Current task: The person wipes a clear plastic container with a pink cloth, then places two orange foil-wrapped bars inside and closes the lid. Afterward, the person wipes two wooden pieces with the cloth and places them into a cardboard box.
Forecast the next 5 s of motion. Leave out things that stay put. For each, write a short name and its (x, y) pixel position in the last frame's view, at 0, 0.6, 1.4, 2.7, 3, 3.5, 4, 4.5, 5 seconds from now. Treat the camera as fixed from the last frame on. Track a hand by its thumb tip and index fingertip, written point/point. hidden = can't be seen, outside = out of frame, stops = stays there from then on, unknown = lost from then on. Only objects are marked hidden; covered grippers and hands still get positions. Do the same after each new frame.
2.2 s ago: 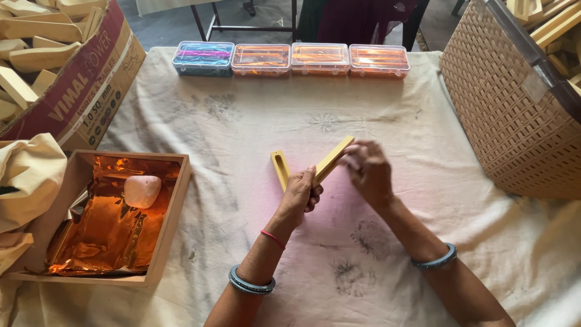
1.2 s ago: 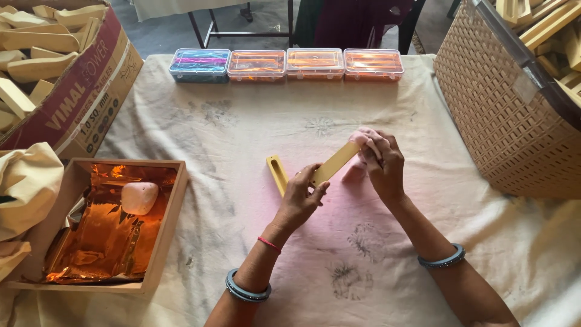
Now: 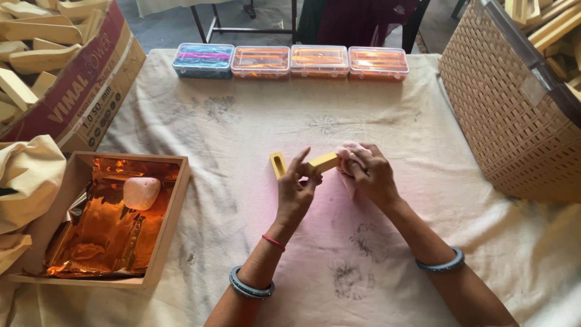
grooved wooden piece: (325, 163) (303, 160) (317, 198) (324, 185) (312, 177) (316, 183) (318, 184) (310, 170) (321, 161)
pink cloth: (350, 161) (328, 186) (334, 175) (343, 195) (338, 187) (331, 187) (337, 179) (325, 218) (318, 209)
left hand: (320, 172)/(309, 146) (288, 158)/(305, 147) (317, 167)/(331, 183) (320, 172)/(329, 190) (301, 161)/(318, 174) (309, 165)/(325, 176) (315, 168)/(329, 177) (306, 162)/(312, 154) (291, 158)/(323, 154)
right hand: (343, 162)/(340, 152) (316, 193)/(324, 186) (328, 172)/(330, 159) (336, 175)/(334, 175) (334, 171)/(339, 160) (323, 187)/(322, 188) (334, 176)/(330, 165) (323, 210)/(314, 207) (314, 211)/(309, 190)

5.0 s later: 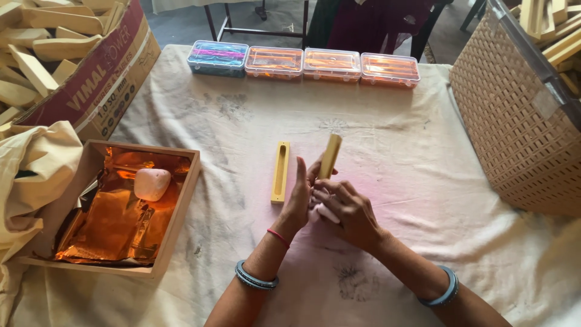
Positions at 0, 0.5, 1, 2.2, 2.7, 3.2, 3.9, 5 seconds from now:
grooved wooden piece: (328, 163) (343, 164) (338, 179) (316, 160) (317, 167) (335, 174) (355, 149) (308, 174)
grooved wooden piece: (281, 172) (281, 172) (281, 172) (281, 172) (281, 172) (281, 172) (317, 182) (299, 185)
pink cloth: (324, 211) (341, 192) (355, 198) (322, 212) (458, 224) (482, 214) stops
left hand: (298, 160)/(329, 156) (324, 170)/(338, 170) (332, 172)/(341, 184) (315, 163)/(316, 147) (306, 156)/(324, 166) (329, 167)/(333, 169) (305, 186)/(309, 167) (296, 188)/(295, 144)
right hand: (319, 213)/(315, 192) (331, 189)/(335, 177) (357, 168)/(350, 159) (318, 217)/(311, 206) (437, 211)/(435, 192) (339, 182)/(327, 166) (357, 165)/(363, 144) (317, 187)/(315, 168)

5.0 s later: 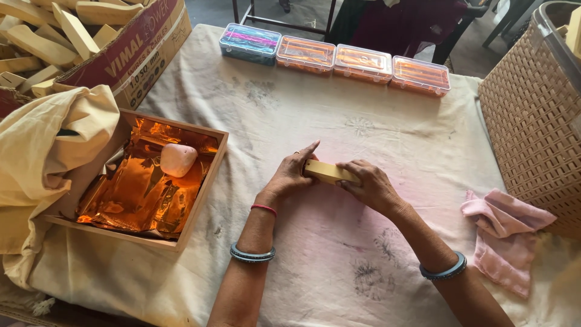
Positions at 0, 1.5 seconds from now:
grooved wooden piece: (330, 170) (402, 156)
grooved wooden piece: (327, 178) (398, 164)
right hand: (339, 184)/(339, 164) (407, 175)/(414, 151)

